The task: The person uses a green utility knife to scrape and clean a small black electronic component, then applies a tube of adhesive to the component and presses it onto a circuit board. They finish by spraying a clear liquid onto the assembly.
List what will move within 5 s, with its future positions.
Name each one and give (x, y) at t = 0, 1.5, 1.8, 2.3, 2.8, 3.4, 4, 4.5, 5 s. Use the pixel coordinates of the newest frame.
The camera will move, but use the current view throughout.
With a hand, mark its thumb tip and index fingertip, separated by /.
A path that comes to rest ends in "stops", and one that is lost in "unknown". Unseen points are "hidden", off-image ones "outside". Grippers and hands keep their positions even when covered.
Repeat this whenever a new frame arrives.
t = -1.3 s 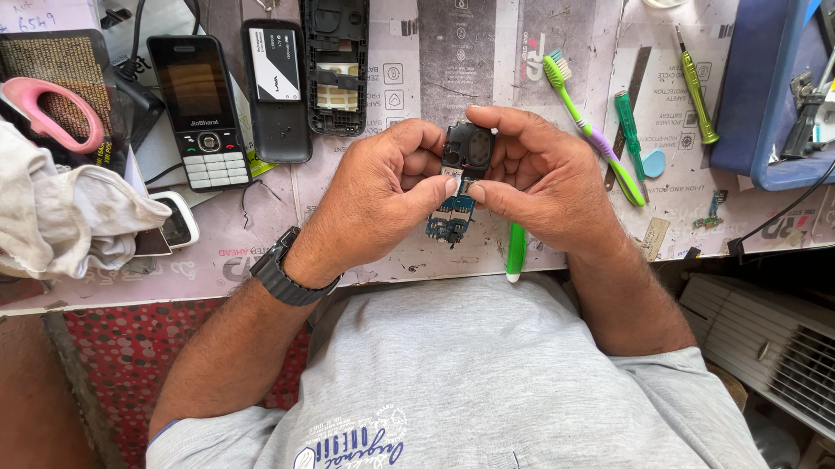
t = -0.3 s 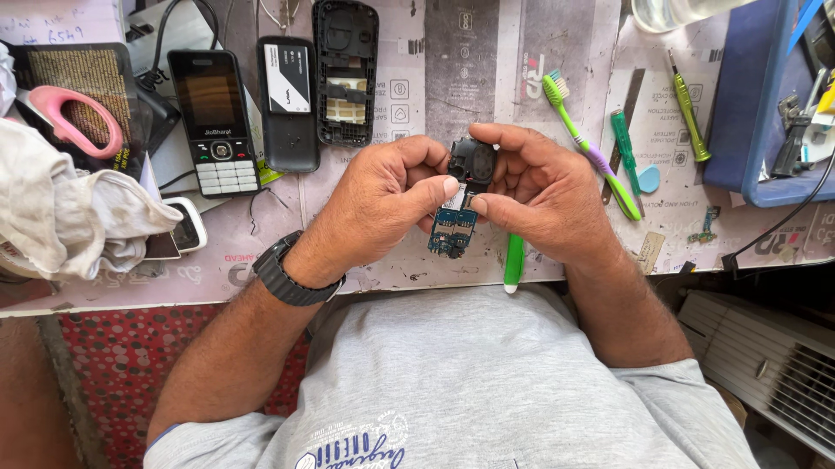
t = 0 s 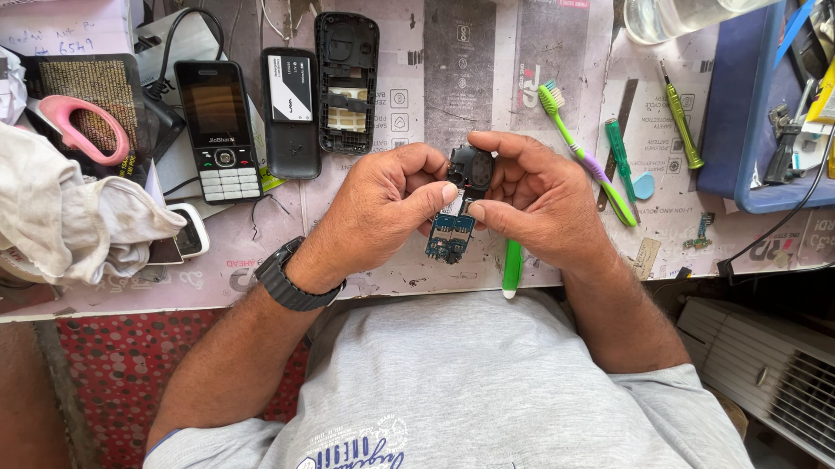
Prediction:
left hand: (451, 188)/(456, 186) (448, 172)/(459, 188) (445, 178)/(456, 184) (435, 166)/(458, 182) (447, 202)/(471, 176) (439, 211)/(476, 177) (451, 197)/(469, 169) (464, 196)/(468, 176) (460, 201)/(470, 175)
right hand: (475, 210)/(475, 139) (476, 216)/(476, 147) (474, 221)/(473, 150) (474, 218)/(473, 149) (486, 206)/(481, 143) (493, 202)/(487, 137) (484, 202)/(482, 138) (483, 208)/(482, 143) (478, 206)/(480, 144)

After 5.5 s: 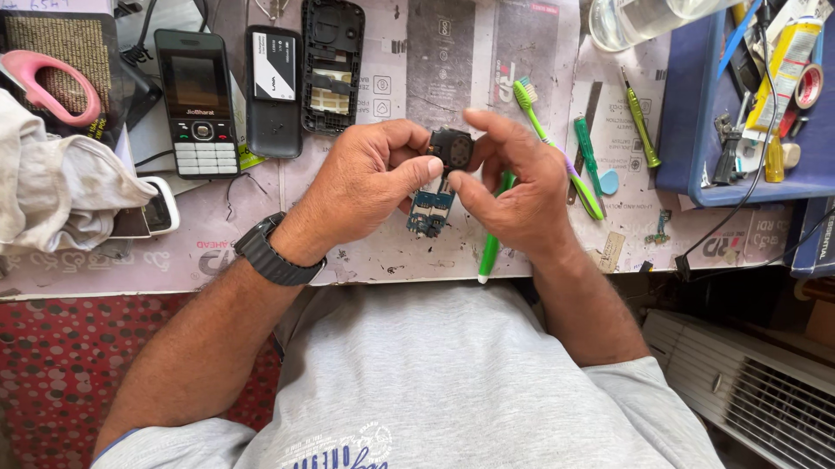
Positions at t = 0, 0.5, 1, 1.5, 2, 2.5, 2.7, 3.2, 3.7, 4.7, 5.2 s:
blue phone circuit board with black speaker: (440, 182) (437, 190) (438, 198) (435, 194) (439, 195) (441, 204) (444, 212) (435, 215) (431, 205) stops
left hand: (436, 164)/(445, 158) (435, 169)/(436, 167) (434, 177)/(436, 170) (434, 167)/(439, 163) (441, 162)/(449, 155) (452, 172)/(454, 165) (459, 175)/(458, 170) (440, 185)/(417, 171) (423, 152)/(401, 159) (436, 130)/(416, 144) (429, 133)/(409, 148)
right hand: (462, 179)/(478, 118) (561, 136)/(573, 128) (541, 139)/(554, 137) (530, 123)/(543, 118) (513, 147)/(534, 149) (526, 145)/(550, 150) (539, 152)/(560, 162) outside unknown

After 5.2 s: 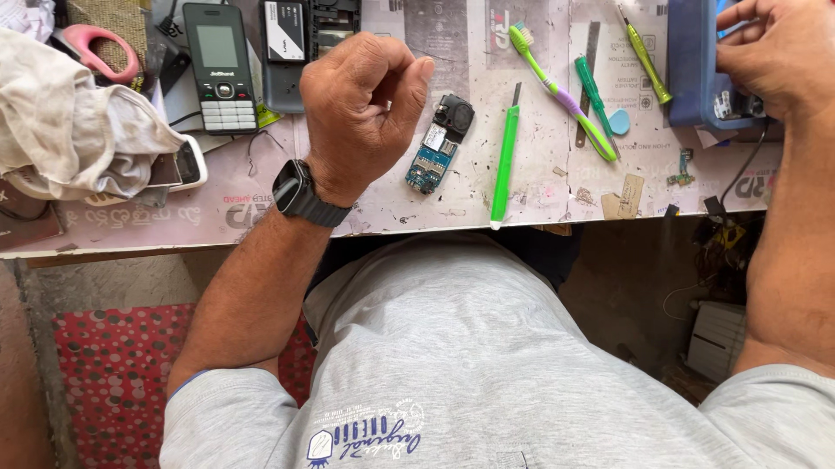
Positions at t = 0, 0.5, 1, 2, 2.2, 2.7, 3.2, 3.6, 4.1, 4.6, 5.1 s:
yellow adhesive tube with blue nozzle: (798, 2) (798, 2) (798, 2) (798, 2) (798, 2) outside outside (627, 65) (528, 48) (525, 55) (473, 52)
small white tube cap: hidden hidden hidden hidden hidden hidden hidden hidden (538, 14) (535, 30) outside
yellow and black utility knife: hidden (767, 59) (751, 54) (774, 18) (737, 19) outside stops
left hand: (427, 57)/(410, 74) (417, 65)/(402, 84) (415, 76)/(394, 98) (413, 74)/(394, 93) (411, 75)/(391, 93) (413, 74)/(395, 89) (433, 64)/(418, 76) (426, 56)/(422, 50) (401, 43)/outside (399, 48)/(382, 11) (434, 68)/outside
right hand: (680, 38)/(700, 9) (765, 56)/(782, 44) (751, 36)/(770, 22) (764, 22)/outside (719, 39)/(747, 3) outside outside (676, 79)/(668, 2) (506, 53)/(538, 16) (515, 55)/(548, 15) (473, 99)/(504, 42)

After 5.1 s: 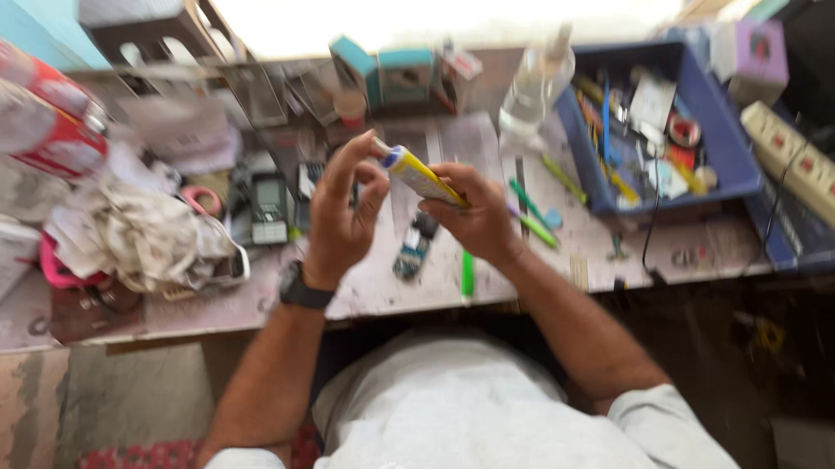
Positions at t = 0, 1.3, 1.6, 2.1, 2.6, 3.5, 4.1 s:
yellow adhesive tube with blue nozzle: (425, 179) (470, 231) (485, 225) (495, 217) (499, 210) (549, 223) (546, 222)
small white tube cap: (378, 147) (406, 220) (420, 206) (434, 199) (438, 190) (485, 232) (491, 240)
left hand: (387, 184)/(372, 146) (413, 221)/(411, 221) (423, 219)/(415, 206) (444, 197)/(437, 196) (444, 190)/(441, 187) (476, 228)/(486, 232) (455, 214)/(457, 198)
right hand: (424, 204)/(435, 168) (476, 255)/(474, 227) (487, 251)/(486, 221) (497, 241)/(497, 214) (501, 233)/(502, 207) (555, 246)/(556, 218) (548, 246)/(556, 218)

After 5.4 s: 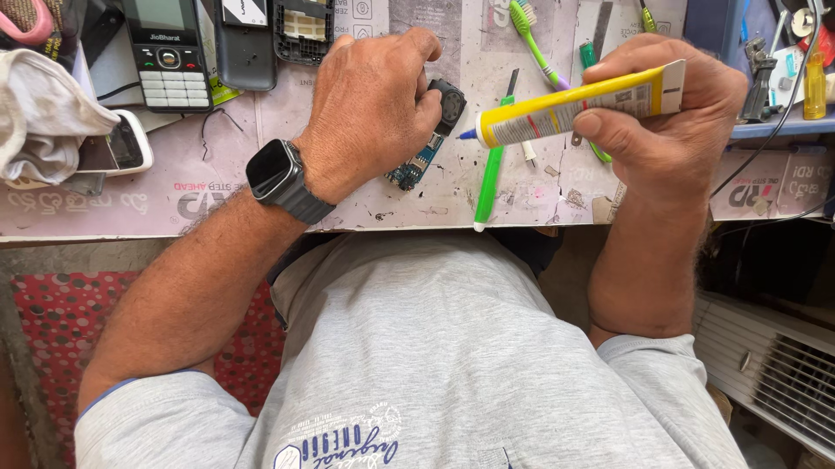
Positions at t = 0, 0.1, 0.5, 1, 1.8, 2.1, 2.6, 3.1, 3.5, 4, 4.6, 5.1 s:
yellow adhesive tube with blue nozzle: (581, 107) (578, 115) (528, 160) (591, 78) (553, 50) (558, 36) (563, 33) (562, 35) (571, 28) (571, 27) (570, 28) (543, 39)
left hand: (428, 93)/(433, 56) (426, 91)/(433, 55) (417, 80)/(427, 59) (402, 134)/(418, 108) (423, 140)/(425, 113) (418, 139)/(416, 116) stops
right hand: (584, 119)/(601, 74) (581, 124)/(595, 78) (550, 147)/(530, 133) (604, 87)/(609, 51) (549, 58)/(592, 11) (557, 49)/(601, 5) (562, 41)/(606, 4) (560, 41)/(604, 3) (572, 31)/outside (573, 26)/outside (575, 30)/outside (543, 35)/outside

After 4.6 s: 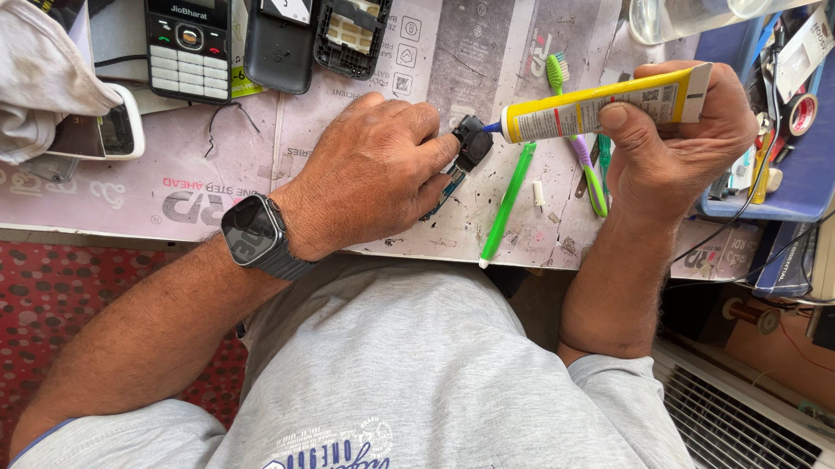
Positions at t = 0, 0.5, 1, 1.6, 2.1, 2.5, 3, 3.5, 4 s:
yellow adhesive tube with blue nozzle: (604, 107) (578, 111) (569, 131) (562, 141) (563, 136) (563, 137) (819, 183) (643, 216) (616, 242)
small white tube cap: (538, 194) (538, 194) (538, 194) (538, 194) (538, 194) (538, 194) (538, 194) (580, 206) (642, 224)
left hand: (445, 182)/(444, 155) (446, 180)/(442, 156) (445, 182)/(444, 155) (444, 180)/(442, 154) (444, 180)/(442, 155) (444, 180)/(444, 152) (447, 177)/(461, 144) (527, 210)/(532, 215) (634, 252)/(649, 240)
right hand: (611, 112)/(651, 84) (582, 110)/(621, 84) (568, 125)/(609, 103) (550, 133)/(600, 110) (554, 128)/(605, 103) (565, 131)/(613, 112) (814, 205)/outside (652, 254)/(635, 223) (633, 267)/(639, 233)

